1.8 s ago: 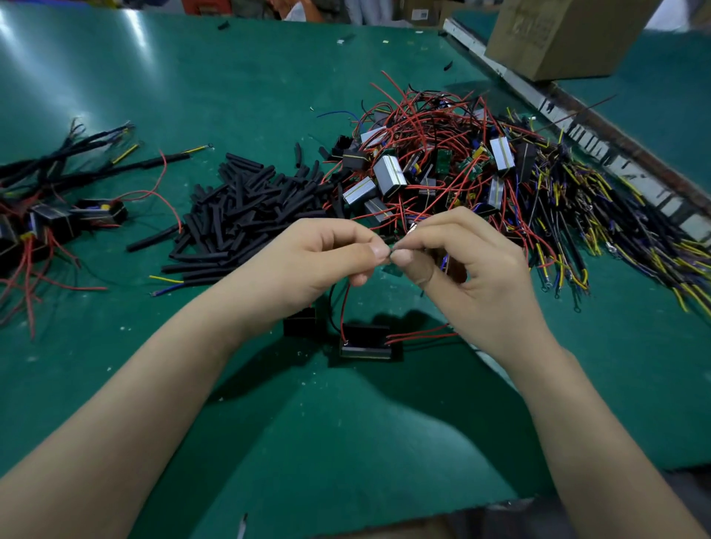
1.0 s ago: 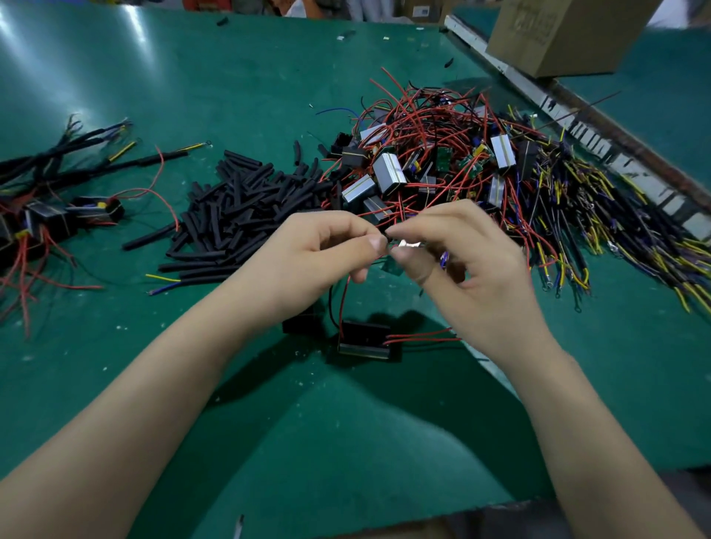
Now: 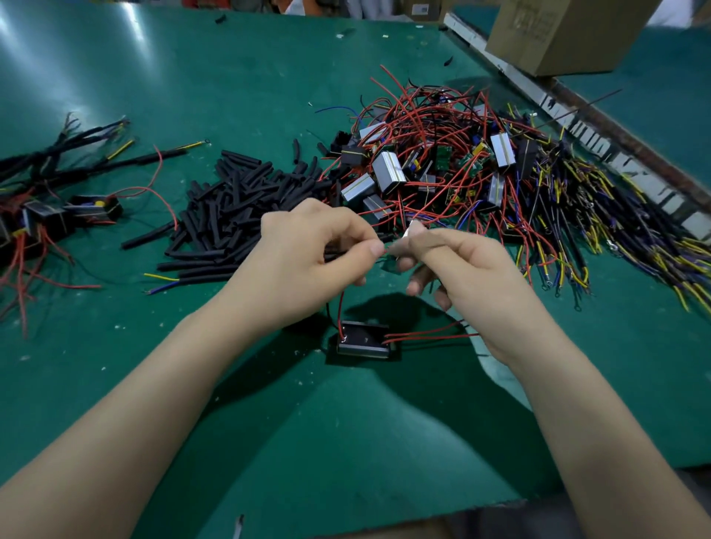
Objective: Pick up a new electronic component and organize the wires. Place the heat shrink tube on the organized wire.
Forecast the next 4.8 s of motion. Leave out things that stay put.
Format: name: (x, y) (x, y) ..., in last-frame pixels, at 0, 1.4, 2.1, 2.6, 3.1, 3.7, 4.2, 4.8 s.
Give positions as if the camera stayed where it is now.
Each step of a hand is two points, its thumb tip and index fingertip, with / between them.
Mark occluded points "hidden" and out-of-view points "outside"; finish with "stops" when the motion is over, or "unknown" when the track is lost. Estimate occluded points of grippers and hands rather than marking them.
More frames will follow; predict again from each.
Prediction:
black sleeved cable with yellow and blue leads: hidden hidden hidden hidden (578, 239) (626, 167) (502, 183) (415, 173)
left hand: (385, 245)/(380, 258) (394, 252)/(382, 259) (374, 237)/(373, 242) stops
right hand: (407, 227)/(387, 252) (395, 260)/(411, 270) (559, 181)/(547, 183) (538, 228)/(563, 239) (555, 217)/(556, 214) (600, 176)/(594, 170) (501, 158)/(480, 159) (408, 152)/(392, 143)

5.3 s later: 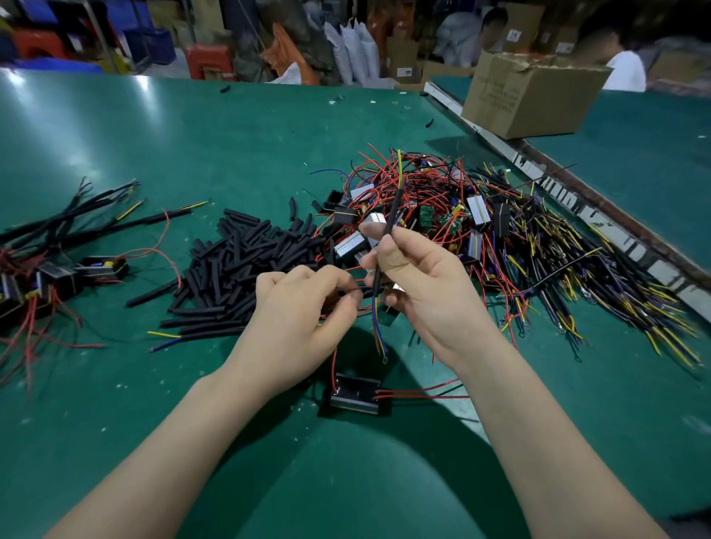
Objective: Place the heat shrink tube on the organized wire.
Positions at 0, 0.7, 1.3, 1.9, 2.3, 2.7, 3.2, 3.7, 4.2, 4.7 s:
metal-cased module with red wires and black capacitor: (355, 393) (356, 393) (348, 390) (344, 385) stops
black sleeved cable with yellow and blue leads: (384, 244) (435, 221) (420, 225) (406, 224) (395, 222) (407, 228) (417, 226) (428, 216) (419, 222) (422, 250)
left hand: (359, 294)/(361, 296) (358, 291)/(362, 298) (365, 283)/(371, 300) (362, 283)/(361, 297) (359, 282)/(363, 298) (352, 275)/(360, 290) (358, 276)/(371, 281) (338, 269)/(353, 275) (359, 280)/(361, 283) (337, 267)/(342, 276)
right hand: (377, 239)/(357, 229) (426, 218)/(406, 227) (402, 234)/(381, 247) (379, 245)/(389, 269) (370, 256)/(375, 269) (367, 265)/(376, 265) (380, 253)/(386, 252) (391, 245)/(396, 242) (381, 252)/(385, 252) (380, 250)/(387, 250)

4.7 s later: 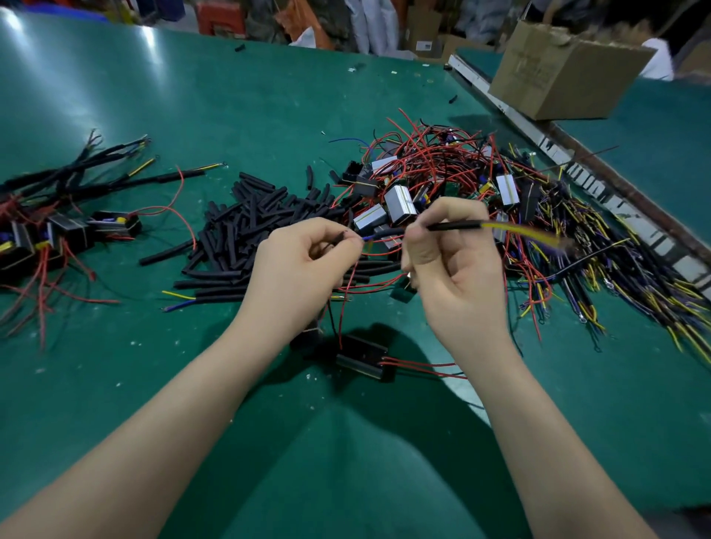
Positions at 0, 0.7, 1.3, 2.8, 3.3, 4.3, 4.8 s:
metal-cased module with red wires and black capacitor: (361, 357) (352, 352) (353, 352) (353, 352) (352, 351) (349, 344) (351, 344)
black sleeved cable with yellow and blue leads: (458, 226) (440, 201) (463, 219) (449, 230) (454, 229) (480, 224) (441, 238)
left hand: (361, 239)/(367, 249) (373, 250)/(378, 259) (380, 242)/(378, 251) (387, 244)/(387, 264) (385, 244)/(391, 258) (313, 202)/(336, 217) (339, 219)/(355, 249)
right hand: (411, 223)/(421, 223) (382, 246)/(386, 279) (388, 237)/(387, 271) (383, 260)/(381, 279) (392, 246)/(383, 269) (414, 224)/(406, 250) (393, 273)/(420, 297)

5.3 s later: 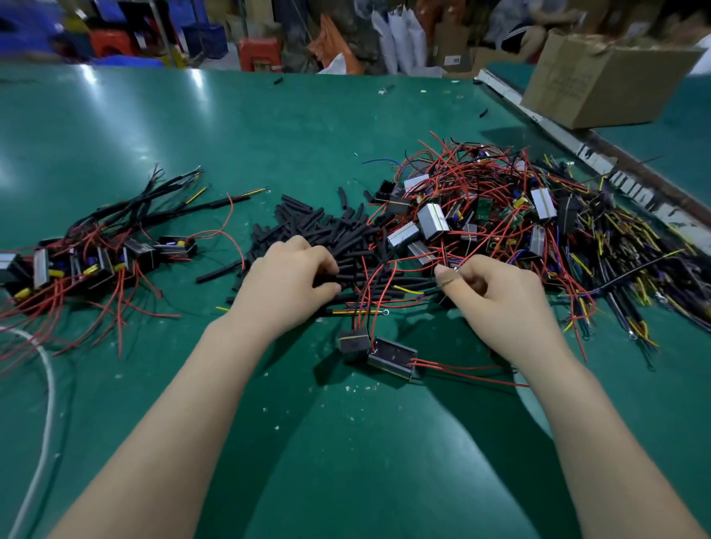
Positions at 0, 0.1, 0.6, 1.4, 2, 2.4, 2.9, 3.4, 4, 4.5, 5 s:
metal-cased module with red wires and black capacitor: (391, 358) (391, 358) (389, 357) (391, 357) (392, 358) (390, 357) (390, 357) (390, 358) (386, 361) (379, 356) (376, 368)
black sleeved cable with yellow and blue leads: (433, 288) (462, 291) (462, 291) (462, 291) (462, 291) (462, 291) hidden hidden hidden hidden hidden
black heat shrink tube: hidden hidden (314, 222) (454, 241) (445, 258) (454, 246) (416, 262) (399, 262) (370, 285) (381, 292) (363, 335)
left hand: (338, 282)/(334, 270) (331, 265)/(329, 248) (332, 212)/(338, 227) (406, 268)/(422, 262) (414, 277)/(425, 283) (415, 274)/(422, 284) (388, 241)/(407, 243) (372, 300)/(382, 280) (355, 319)/(374, 271) (377, 328)/(359, 324) (407, 312)/(384, 319)
right hand: (440, 264)/(465, 300) (434, 266)/(457, 300) (426, 265)/(427, 279) (482, 223)/(492, 216) (472, 226)/(482, 220) (486, 219)/(497, 215) (444, 238)/(472, 219) (422, 229)/(458, 196) (370, 271)/(406, 215) (409, 249)/(404, 262) (406, 264)/(404, 275)

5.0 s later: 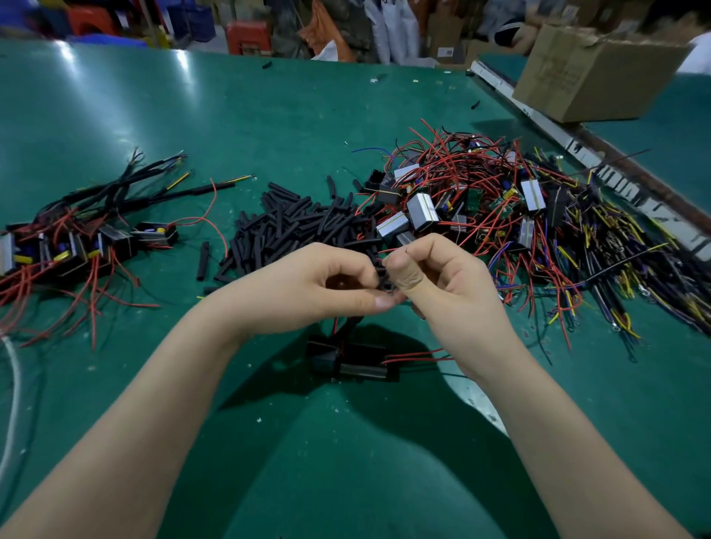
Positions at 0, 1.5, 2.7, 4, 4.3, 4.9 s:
metal-cased module with red wires and black capacitor: (361, 360) (336, 386) (336, 386) (362, 363) (359, 362) (389, 373)
black heat shrink tube: (348, 327) (331, 325) (334, 328) (383, 307) (361, 307) (394, 315)
black heat shrink tube: hidden (402, 236) (401, 250) (435, 236) (435, 235) (449, 237)
left hand: (393, 303)/(370, 311) (380, 258)/(389, 243) (362, 265)/(368, 278) (405, 278)/(384, 312) (382, 285)/(396, 283) (415, 290)/(406, 289)
right hand: (393, 254)/(391, 265) (410, 234)/(422, 208) (420, 240)/(434, 231) (426, 235)/(445, 205) (426, 235)/(449, 208) (439, 232)/(463, 213)

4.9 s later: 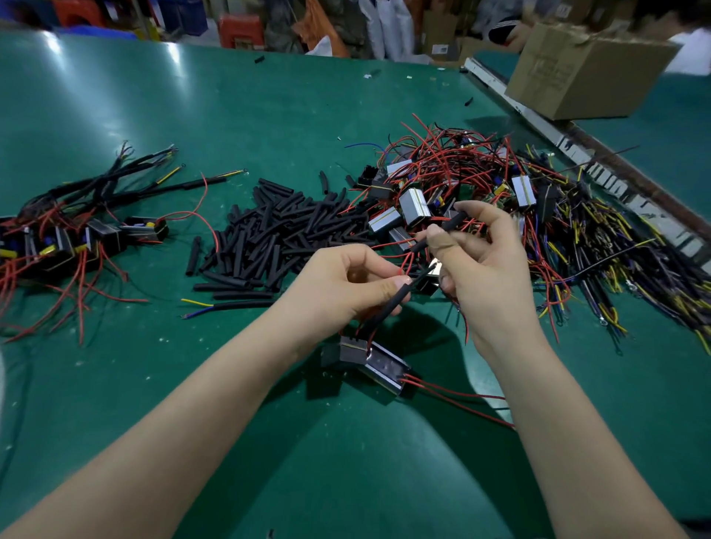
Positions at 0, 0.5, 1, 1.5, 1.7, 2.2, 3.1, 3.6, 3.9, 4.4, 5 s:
metal-cased module with red wires and black capacitor: (382, 366) (388, 367) (387, 362) (385, 362) (385, 362) (383, 363) (427, 365) (410, 365) (404, 358) (392, 350) (397, 354)
black heat shrink tube: (388, 308) (393, 308) (389, 305) (384, 301) (386, 300) (385, 299) (431, 319) (408, 316) (407, 307) (393, 299) (394, 304)
black heat shrink tube: (442, 230) (444, 223) (442, 217) (432, 221) (437, 227) (427, 230) (437, 214) (449, 209) (451, 214) (436, 226) (423, 246)
left hand: (408, 283)/(400, 282) (409, 280)/(402, 279) (407, 272)/(423, 275) (400, 267)/(409, 288) (399, 263)/(411, 286) (396, 261)/(410, 294) (430, 318)/(434, 329) (411, 309)/(430, 322) (415, 298)/(429, 313) (407, 281)/(420, 298) (323, 327)/(328, 303)
right hand: (432, 225)/(457, 207) (433, 224)/(454, 196) (423, 230)/(449, 187) (412, 233)/(440, 191) (420, 228)/(442, 200) (405, 241)/(430, 202) (415, 233)/(443, 192) (434, 224)/(444, 192) (420, 229)/(456, 182) (403, 251)/(438, 192) (393, 270)/(414, 214)

